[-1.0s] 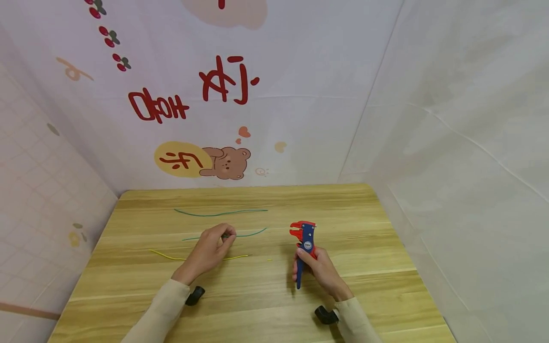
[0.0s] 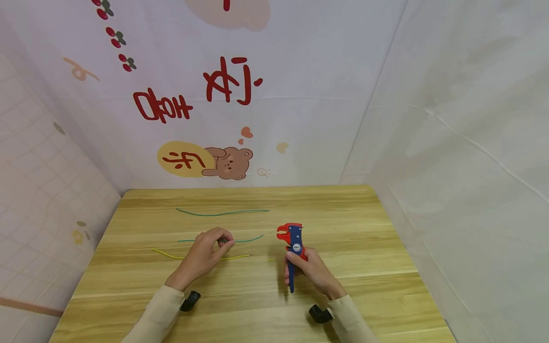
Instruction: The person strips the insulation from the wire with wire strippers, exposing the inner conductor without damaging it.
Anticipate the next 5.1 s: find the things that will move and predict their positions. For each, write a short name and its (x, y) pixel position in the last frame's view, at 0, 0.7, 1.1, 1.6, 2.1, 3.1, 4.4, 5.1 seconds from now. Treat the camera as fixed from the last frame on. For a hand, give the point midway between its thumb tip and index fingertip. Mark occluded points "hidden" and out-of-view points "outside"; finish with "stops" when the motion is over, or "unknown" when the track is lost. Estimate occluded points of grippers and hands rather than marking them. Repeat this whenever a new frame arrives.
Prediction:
red and blue wire stripper: (295, 250) (291, 254) stops
green wire: (223, 242) (225, 243) (227, 243) (229, 244) (232, 243) stops
left hand: (232, 246) (234, 250) (236, 250) (237, 250) (240, 250) stops
right hand: (285, 261) (282, 267) (281, 268) stops

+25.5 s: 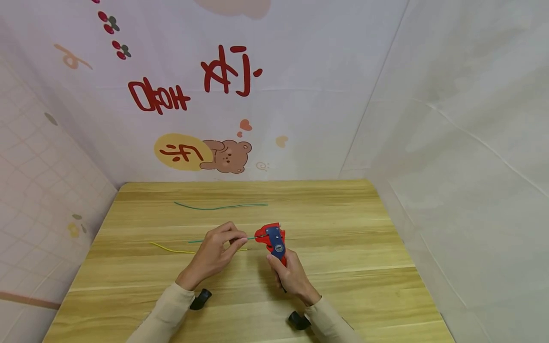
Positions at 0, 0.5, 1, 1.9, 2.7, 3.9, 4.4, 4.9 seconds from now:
left hand: (246, 244) (246, 241) (245, 241) (243, 241) (242, 241) (239, 241) (236, 241) (234, 241)

